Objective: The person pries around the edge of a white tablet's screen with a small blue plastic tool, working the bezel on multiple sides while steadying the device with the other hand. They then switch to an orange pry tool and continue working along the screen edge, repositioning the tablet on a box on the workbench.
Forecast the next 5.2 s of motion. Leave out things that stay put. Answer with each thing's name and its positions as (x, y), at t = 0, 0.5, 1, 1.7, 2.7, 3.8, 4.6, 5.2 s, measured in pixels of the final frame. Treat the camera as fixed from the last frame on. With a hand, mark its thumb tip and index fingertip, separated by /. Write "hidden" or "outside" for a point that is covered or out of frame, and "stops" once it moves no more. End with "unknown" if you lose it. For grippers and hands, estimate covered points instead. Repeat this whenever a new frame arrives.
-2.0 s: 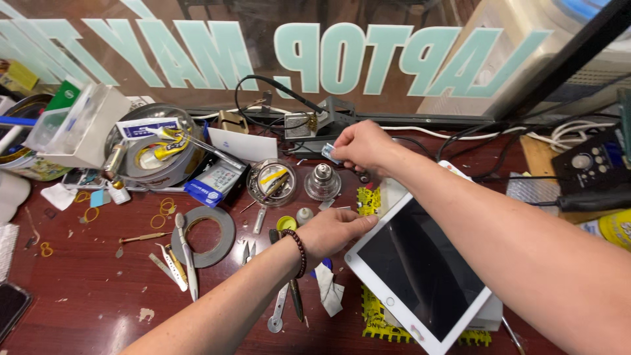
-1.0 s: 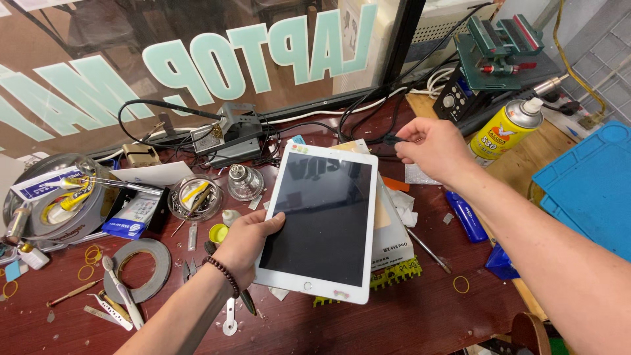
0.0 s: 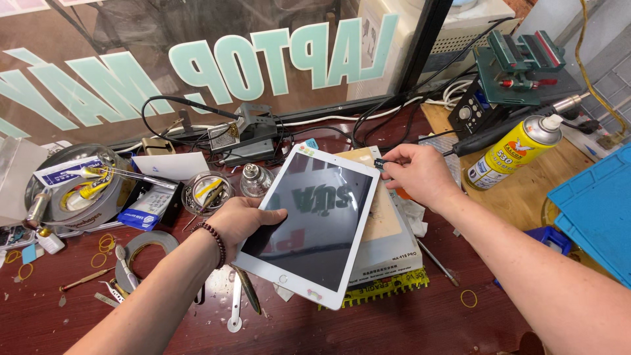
white tablet: (310, 223) (309, 223) (310, 225) (309, 224) (311, 225) (313, 226) (316, 213) (357, 214)
small blue pry blade: (381, 163) (380, 165) (376, 166) (372, 162) (371, 162) (383, 161) (419, 229) (419, 229)
left hand: (285, 214)/(284, 217) (285, 214)/(282, 217) (287, 215)/(287, 217) (286, 217)/(285, 222) (286, 218)/(286, 221) (287, 220)/(288, 223) (279, 194)/(289, 214) (325, 212)/(325, 228)
right hand: (386, 167)/(383, 165) (386, 169)/(383, 167) (382, 170)/(380, 164) (379, 168)/(379, 163) (377, 168)/(377, 165) (388, 164)/(387, 159) (427, 192)/(427, 192) (384, 161)/(381, 161)

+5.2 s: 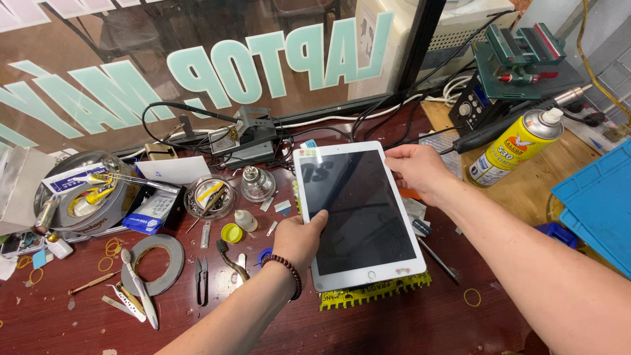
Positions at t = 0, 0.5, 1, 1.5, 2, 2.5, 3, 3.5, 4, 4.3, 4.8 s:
white tablet: (357, 213) (357, 215) (361, 216) (361, 216) (352, 226) stops
orange pry tool: (409, 193) (409, 193) (409, 193) (409, 193) (404, 171) (392, 127) (387, 127) (383, 132) (389, 140) (391, 149) (392, 151)
left hand: (324, 212)/(325, 227) (317, 219)/(315, 229) (300, 174)/(296, 168) (344, 168)/(333, 158) (374, 165)/(366, 137) (375, 166)/(360, 142) (377, 165)/(364, 140) (376, 166)/(363, 140) (375, 167)/(361, 143) (375, 155)/(360, 152) (353, 138)/(362, 137)
right hand: (383, 159)/(380, 159) (382, 146)/(379, 125) (385, 140)/(378, 124) (406, 195)/(407, 179) (409, 174)/(407, 173) (385, 133)/(380, 128) (384, 134)/(379, 130) (382, 136)/(378, 132) (388, 146)/(384, 144) (384, 153)/(383, 153) (385, 157)/(383, 158)

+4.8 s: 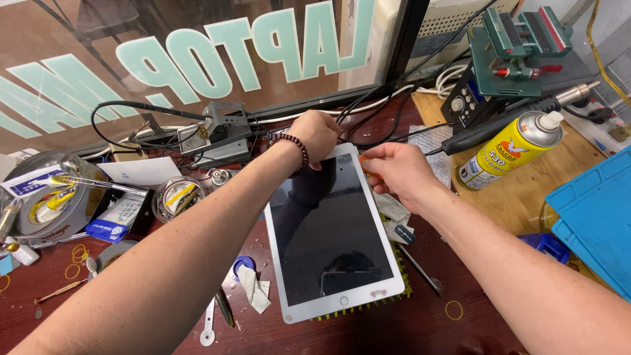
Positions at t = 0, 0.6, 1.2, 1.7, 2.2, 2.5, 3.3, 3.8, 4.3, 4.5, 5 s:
white tablet: (329, 231) (329, 230) (327, 232) (326, 231) (327, 231) (326, 233) (330, 225) (338, 216) stops
orange pry tool: (365, 160) (371, 158) (371, 157) (371, 158) (373, 160) (373, 163) (370, 182) (379, 187) (385, 187) stops
left hand: (330, 139)/(341, 137) (326, 143)/(339, 147) (326, 148)/(324, 152) (336, 140)/(325, 150) (337, 141)/(322, 149) (339, 141)/(330, 147) (263, 179)/(275, 183) (275, 161)/(282, 165) (277, 172)/(284, 156) (277, 168)/(278, 156) (278, 148)/(278, 146)
right hand: (363, 161)/(362, 161) (361, 160)/(360, 158) (361, 163)/(361, 159) (361, 163)/(361, 159) (362, 164)/(361, 160) (362, 164)/(363, 161) (363, 165)/(362, 162) (377, 163)/(374, 162) stops

